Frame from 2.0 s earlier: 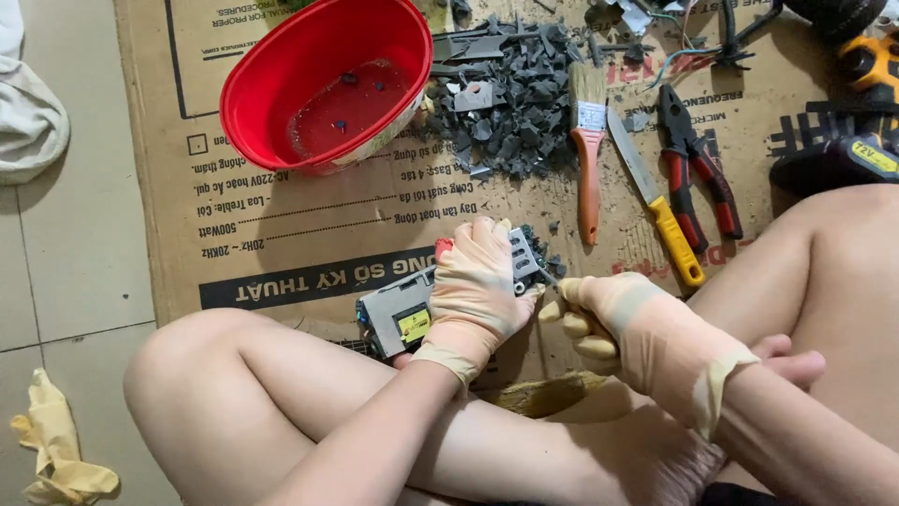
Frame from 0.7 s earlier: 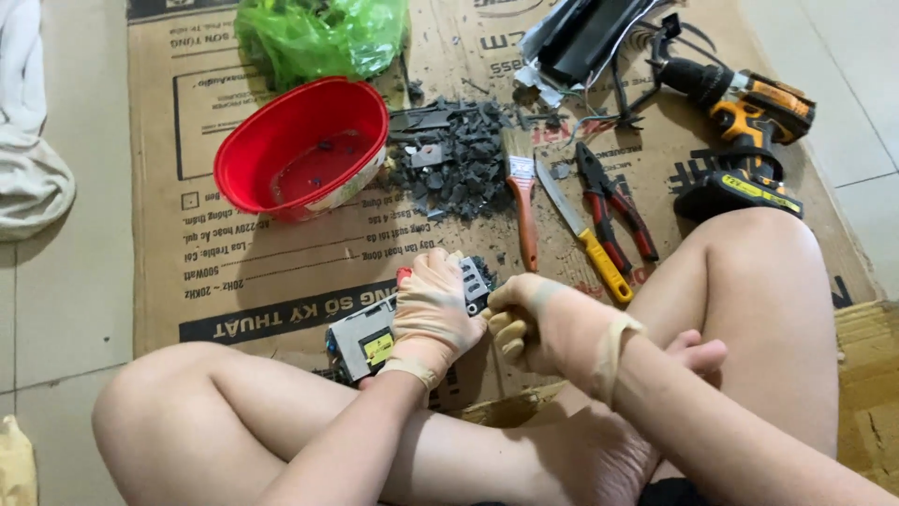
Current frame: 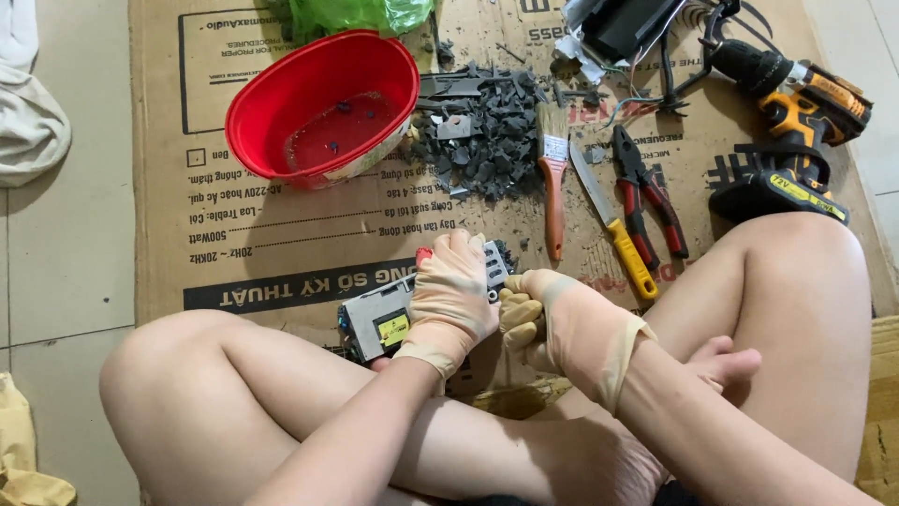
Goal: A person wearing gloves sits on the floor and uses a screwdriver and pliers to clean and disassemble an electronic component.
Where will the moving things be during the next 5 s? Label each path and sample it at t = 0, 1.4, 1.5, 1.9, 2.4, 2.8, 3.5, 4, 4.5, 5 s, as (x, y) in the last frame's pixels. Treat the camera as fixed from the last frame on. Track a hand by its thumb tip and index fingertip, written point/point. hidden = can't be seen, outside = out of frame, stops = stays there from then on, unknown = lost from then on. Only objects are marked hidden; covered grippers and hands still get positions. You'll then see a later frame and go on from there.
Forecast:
flathead screwdriver with yellow-brown handle: (520, 295) (515, 323) (521, 327) (525, 315) (549, 289) (536, 283) (528, 286) (507, 300) (545, 297) (521, 260)
left hand: (492, 275)/(473, 250) (477, 274)/(463, 257) (478, 278)/(462, 258) (482, 285)/(460, 254) (490, 291)/(458, 255) (482, 294)/(459, 253) (485, 291)/(460, 251) (492, 290)/(461, 247) (495, 308)/(466, 262) (491, 308)/(461, 259)
right hand: (510, 279)/(513, 288) (505, 310)/(498, 330) (507, 323)/(512, 351) (514, 315)/(542, 331) (547, 291)/(577, 295) (540, 280)/(555, 283) (519, 295)/(529, 293) (503, 297)/(508, 304) (530, 291)/(528, 308) (508, 275)/(526, 277)

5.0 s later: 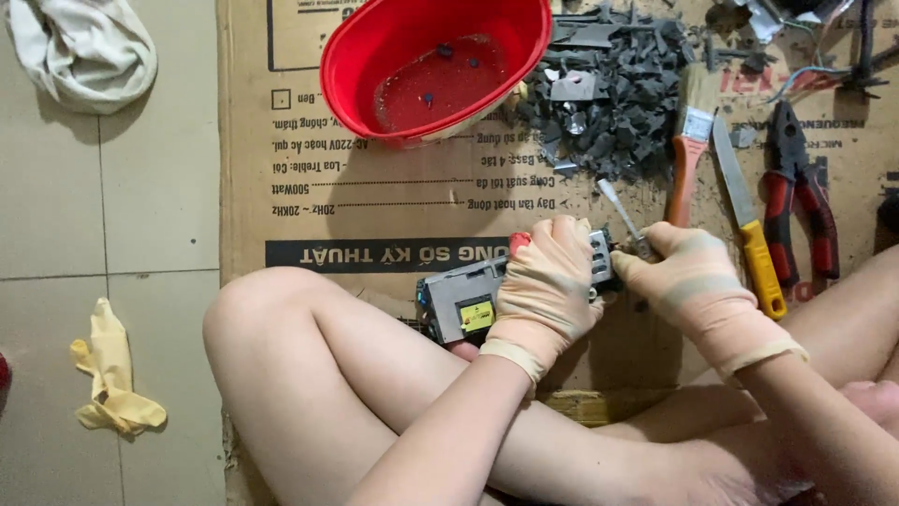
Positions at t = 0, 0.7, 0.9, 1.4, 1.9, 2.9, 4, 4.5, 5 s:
flathead screwdriver with yellow-brown handle: (643, 247) (628, 247) (618, 244) (618, 234) (594, 234) (653, 262) (689, 281) (661, 288) hidden
left hand: (594, 296)/(570, 238) (586, 297)/(563, 237) (581, 296)/(561, 238) (575, 293)/(558, 236) (580, 288)/(557, 231) (585, 294)/(561, 228) (595, 284)/(562, 230) (611, 287)/(578, 227) (630, 265)/(585, 207)
right hand: (624, 263)/(644, 268) (611, 261)/(614, 260) (611, 250)/(610, 252) (602, 245)/(611, 249) (593, 243)/(606, 241) (620, 255)/(624, 260) (699, 299)/(659, 278) (658, 285)/(674, 297) (641, 267)/(653, 284)

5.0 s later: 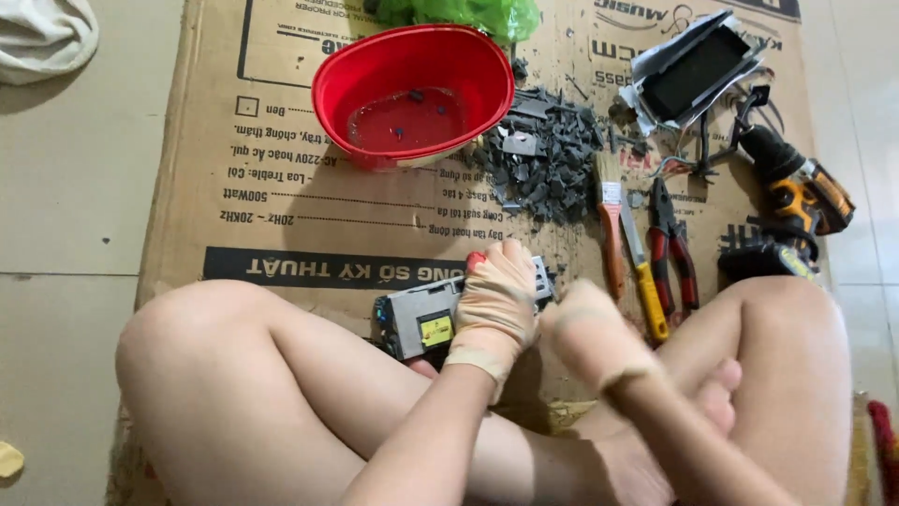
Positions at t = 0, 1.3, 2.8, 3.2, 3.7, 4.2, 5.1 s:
flathead screwdriver with yellow-brown handle: hidden (548, 294) (574, 326) (576, 324) (578, 320) (581, 317) (551, 347)
circuit board with metal shield and yellow label: (465, 308) (440, 328) (438, 324) (441, 325) stops
left hand: (557, 307)/(526, 255) (500, 338)/(484, 293) (508, 327)/(490, 284) (511, 329)/(492, 288) stops
right hand: (564, 310)/(570, 326) (529, 304)/(533, 316) (580, 325)/(576, 349) (583, 321)/(586, 347) (584, 316)/(585, 342) (587, 313)/(582, 337) (548, 355)/(547, 359)

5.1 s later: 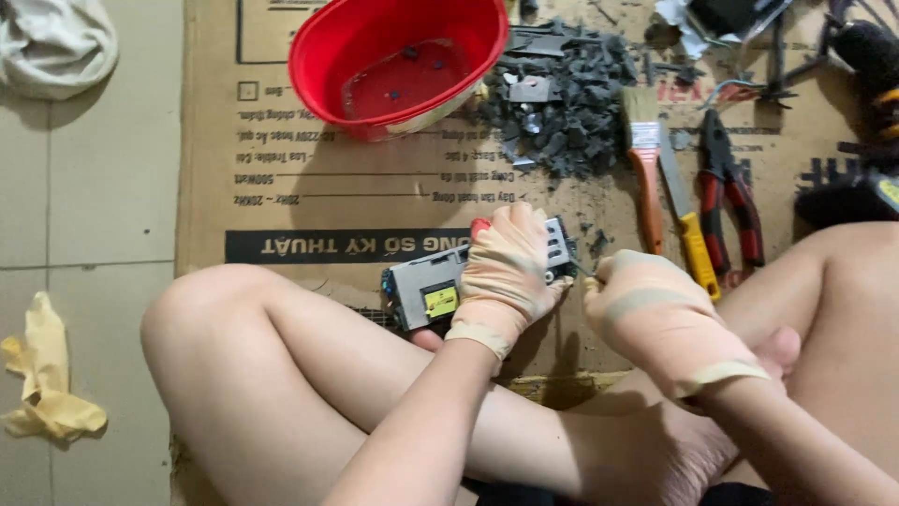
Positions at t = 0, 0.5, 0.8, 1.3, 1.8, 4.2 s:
flathead screwdriver with yellow-brown handle: (601, 284) (613, 275) (585, 272) (569, 274) (567, 264) (592, 278)
left hand: (563, 270)/(533, 224) (562, 270)/(532, 223) (557, 268)/(528, 222) (552, 272)/(524, 226) (549, 274)/(523, 228) (545, 265)/(511, 223)
right hand: (596, 294)/(600, 297) (608, 249)/(616, 273) (580, 252)/(570, 258) (570, 248)/(558, 255) (556, 252)/(551, 267) (593, 271)/(595, 275)

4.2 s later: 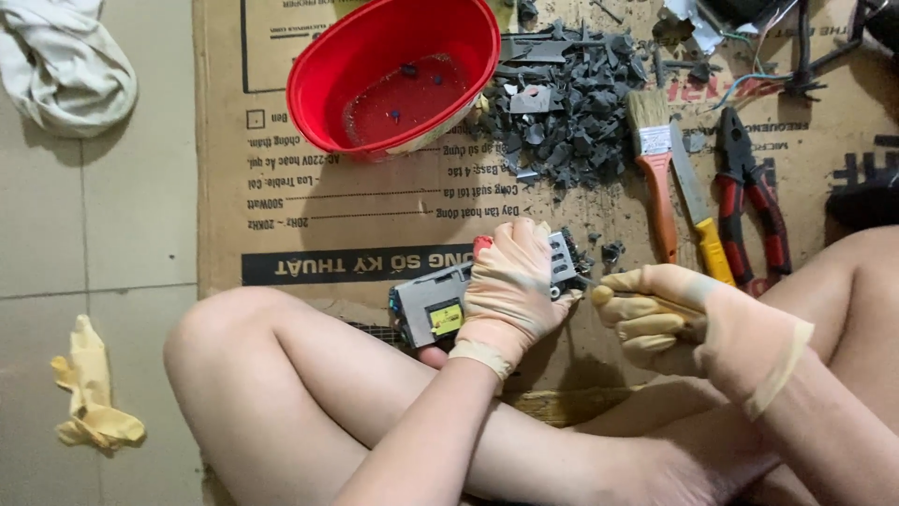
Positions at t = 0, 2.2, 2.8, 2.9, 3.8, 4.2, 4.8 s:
flathead screwdriver with yellow-brown handle: (614, 294) (569, 305) (571, 319) (572, 321) (615, 291) (591, 277) (547, 238)
circuit board with metal shield and yellow label: (486, 290) hidden hidden hidden (472, 293) (464, 308) (469, 297)
right hand: (615, 286)/(617, 291) (554, 302)/(559, 330) (568, 298)/(560, 323) (568, 300)/(562, 325) (622, 275)/(640, 274) (592, 277)/(600, 272) (522, 226)/(509, 250)

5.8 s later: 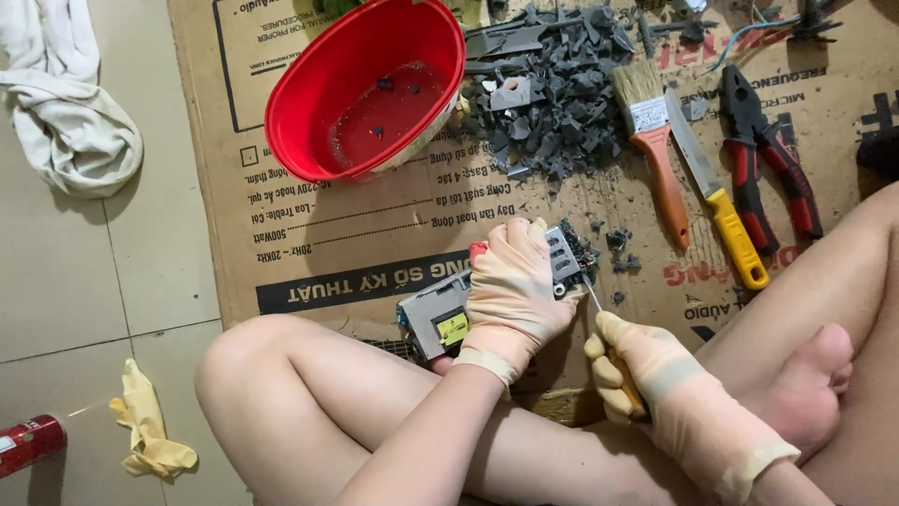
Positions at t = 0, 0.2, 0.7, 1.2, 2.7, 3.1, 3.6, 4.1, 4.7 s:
flathead screwdriver with yellow-brown handle: (607, 325) (594, 320) (621, 323) (655, 274) (654, 251) (631, 253) (631, 254) (623, 234) (635, 217)
circuit board with metal shield and yellow label: (492, 294) (493, 293) (495, 298) (498, 304) (502, 268) (500, 267) (493, 262) (486, 247) (493, 235)
left hand: (505, 311)/(476, 275) (509, 309)/(481, 273) (516, 298)/(488, 261) (571, 294)/(531, 239) (607, 270)/(558, 223) (605, 271)/(557, 217) (599, 263)/(546, 203) (585, 244)/(537, 192) (590, 236)/(550, 165)
right hand: (606, 311)/(600, 348) (596, 317)/(587, 355) (615, 323)/(604, 357) (647, 296)/(653, 297) (647, 261)/(657, 264) (635, 257)/(644, 255) (634, 261)/(635, 258) (607, 261)/(619, 244) (625, 249)/(631, 231)

